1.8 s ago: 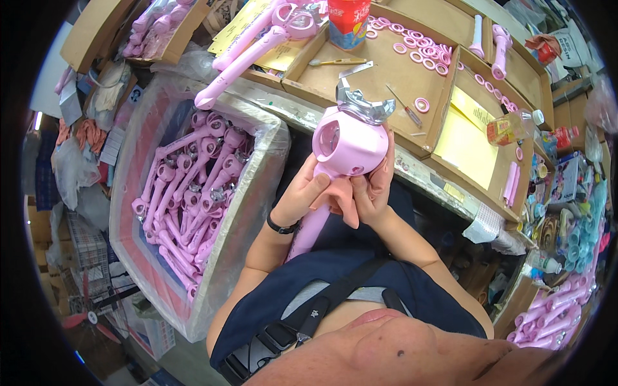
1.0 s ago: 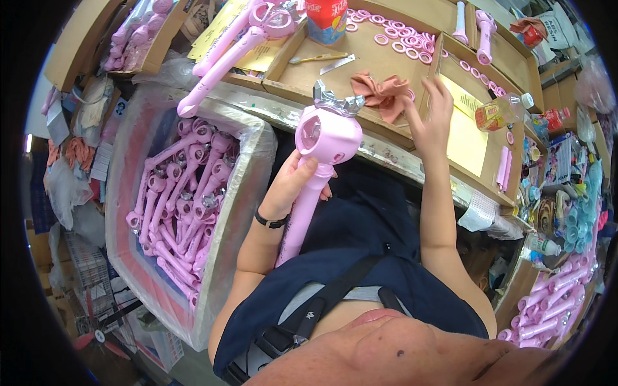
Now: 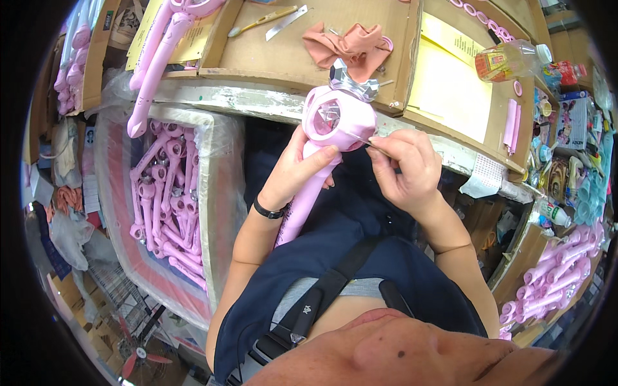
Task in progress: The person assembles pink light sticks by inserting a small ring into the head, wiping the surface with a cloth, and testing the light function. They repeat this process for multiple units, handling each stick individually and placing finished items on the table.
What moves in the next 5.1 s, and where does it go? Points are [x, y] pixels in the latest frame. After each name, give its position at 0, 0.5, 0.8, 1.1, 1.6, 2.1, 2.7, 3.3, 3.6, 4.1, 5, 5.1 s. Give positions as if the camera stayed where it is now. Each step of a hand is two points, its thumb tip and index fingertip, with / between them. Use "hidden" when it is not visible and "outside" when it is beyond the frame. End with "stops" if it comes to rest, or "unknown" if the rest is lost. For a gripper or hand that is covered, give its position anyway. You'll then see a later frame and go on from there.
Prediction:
craft knife with black blade: [377, 148] [397, 141] [394, 149] [391, 150] [407, 143] [398, 162] [418, 147] [384, 114] [379, 120] [381, 110] [376, 113] [381, 105]
left hand: [334, 149]/[328, 127] [340, 152]/[330, 131] [341, 152]/[331, 130] [340, 152]/[330, 130] [340, 151]/[330, 129] [339, 151]/[330, 128] [333, 148]/[333, 127] [322, 148]/[334, 139] [323, 152]/[327, 127] [319, 148]/[333, 139] stops
right hand: [375, 153]/[380, 140] [381, 143]/[386, 134] [384, 141]/[390, 133] [382, 145]/[387, 140] [389, 148]/[395, 142] [387, 148]/[392, 144] [400, 137]/[407, 135] [379, 120]/[385, 120] [377, 119]/[381, 118] [374, 119]/[380, 119] [371, 115]/[375, 112] [384, 111]/[389, 107]

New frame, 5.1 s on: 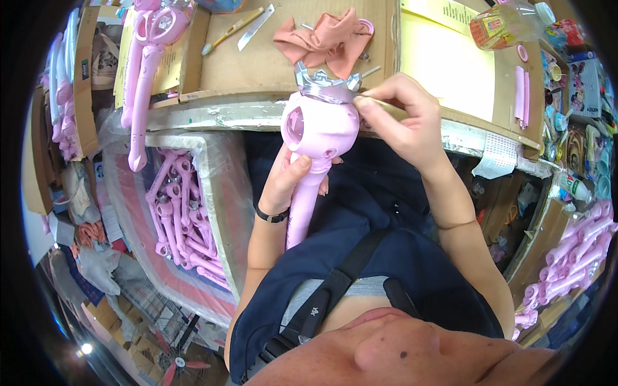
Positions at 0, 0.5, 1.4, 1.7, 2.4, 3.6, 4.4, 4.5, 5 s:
pink light stick with silver crown: [311, 171] [293, 184] [262, 238] [216, 182] [233, 160] [238, 155] hidden hidden outside
craft knife with black blade: [365, 100] [441, 126] [420, 123] stops
left hand: [305, 159]/[323, 137] [309, 183]/[287, 139] [267, 243]/[263, 176] [170, 224]/[209, 164] [245, 176]/[237, 144] [195, 144]/[174, 131] [246, 165]/[247, 155] [258, 173]/[257, 164] [288, 186]/[285, 174]
right hand: [370, 106]/[375, 101] [428, 127]/[439, 118] [343, 181]/[338, 174] [308, 224]/[297, 194] [319, 202]/[317, 173] [337, 186]/[327, 154] unknown

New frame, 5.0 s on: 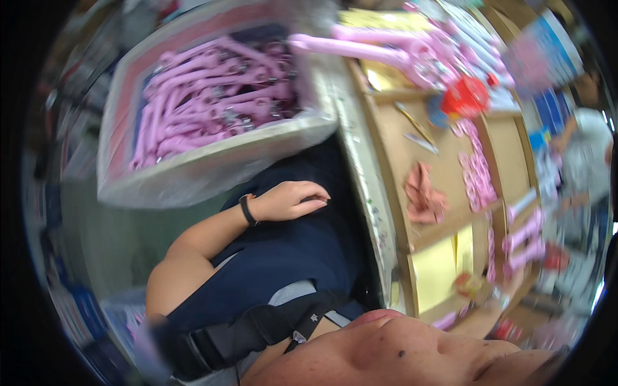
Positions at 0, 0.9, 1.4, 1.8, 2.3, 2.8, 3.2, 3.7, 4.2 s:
pink light stick with silver crown: hidden hidden hidden [206, 120] [210, 118] [166, 62] [338, 148] [369, 195] [425, 231]
salmon-colored wiping cloth: [424, 195] [424, 195] [424, 195] [424, 195] [424, 195] [431, 186] [476, 195] [367, 187] [424, 199]
clear tea bottle with white cap: [478, 289] [486, 240] stops
left hand: [319, 206]/[324, 200] [312, 241]/[310, 235] [235, 159]/[240, 165] [198, 124]/[197, 121] [206, 121]/[207, 110] [165, 55]/[183, 52] [340, 134]/[354, 148] [381, 186]/[392, 190] [329, 267]/[371, 230]
right hand: [515, 268]/[513, 266] [490, 232]/[505, 243] [462, 254]/[478, 251] [461, 265]/[480, 263] [443, 265]/[449, 261] [452, 168]/[454, 169] [511, 189]/[508, 184] [389, 224]/[409, 216] [472, 218]/[469, 196]

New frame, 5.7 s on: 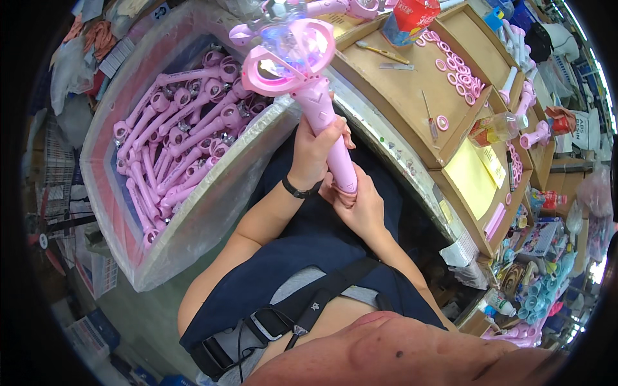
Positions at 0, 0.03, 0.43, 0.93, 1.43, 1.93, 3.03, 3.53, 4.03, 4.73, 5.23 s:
pink light stick with silver crown: [317, 104] [316, 105] [310, 103] [287, 100] [342, 153] [355, 162] [347, 177] [345, 177] [330, 164] [312, 154] [320, 145]
salmon-colored wiping cloth: [338, 191] [338, 193] [343, 224] [365, 186] [361, 83] [367, 124] [367, 138] [388, 186] [368, 179] [389, 175] [366, 190]
left hand: [340, 121]/[334, 95] [339, 121]/[332, 93] [315, 115]/[338, 84] [262, 67]/[306, 68] [347, 119]/[356, 125] [372, 152]/[379, 127] [373, 178]/[382, 138] [363, 179]/[373, 166] [325, 138]/[363, 161] [298, 109]/[360, 142] [311, 101]/[354, 126]
right hand: [336, 193]/[350, 162] [338, 193]/[351, 164] [368, 214]/[320, 195] [371, 179]/[355, 183] [370, 96]/[382, 70] [420, 105]/[417, 85] [426, 132]/[421, 110] [409, 146]/[414, 124] [388, 153]/[380, 142] [420, 158]/[410, 159] [382, 162]/[377, 163]

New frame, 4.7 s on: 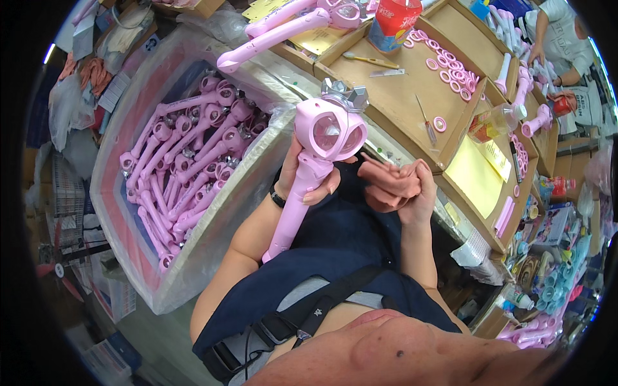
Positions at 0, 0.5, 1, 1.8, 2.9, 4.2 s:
pink light stick with silver crown: [309, 174] [316, 164] [294, 124] [283, 129] [340, 137] [343, 145]
salmon-colored wiping cloth: [389, 185] [369, 202] [348, 215] [347, 239] hidden hidden
left hand: [291, 132]/[355, 157] [302, 123]/[348, 141] [257, 79]/[293, 84] [233, 99]/[278, 88] [355, 154]/[348, 120] [346, 152]/[354, 127]
right hand: [419, 164]/[408, 167] [381, 172]/[376, 174] [344, 199]/[335, 198] [352, 199]/[332, 202] [335, 219]/[343, 199] [337, 217]/[346, 194]

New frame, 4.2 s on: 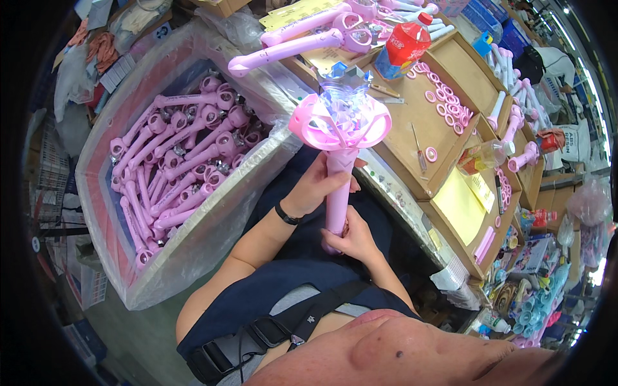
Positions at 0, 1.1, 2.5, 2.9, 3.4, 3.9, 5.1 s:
pink light stick with silver crown: [340, 164] [340, 164] [334, 156] [299, 161] [283, 168] [293, 171] [301, 171]
salmon-colored wiping cloth: hidden [340, 245] hidden hidden [422, 99] stops
left hand: [345, 172]/[353, 149] [328, 126]/[304, 95] [317, 123]/[301, 107] [236, 150]/[307, 114] [235, 154]/[283, 120] [243, 144]/[281, 118] [248, 139]/[283, 118]
right hand: [324, 233]/[335, 212] [344, 244]/[336, 210] [346, 226]/[360, 191] [356, 206]/[362, 184] [464, 173]/[467, 169] [469, 178]/[478, 173] [475, 177]/[475, 172]

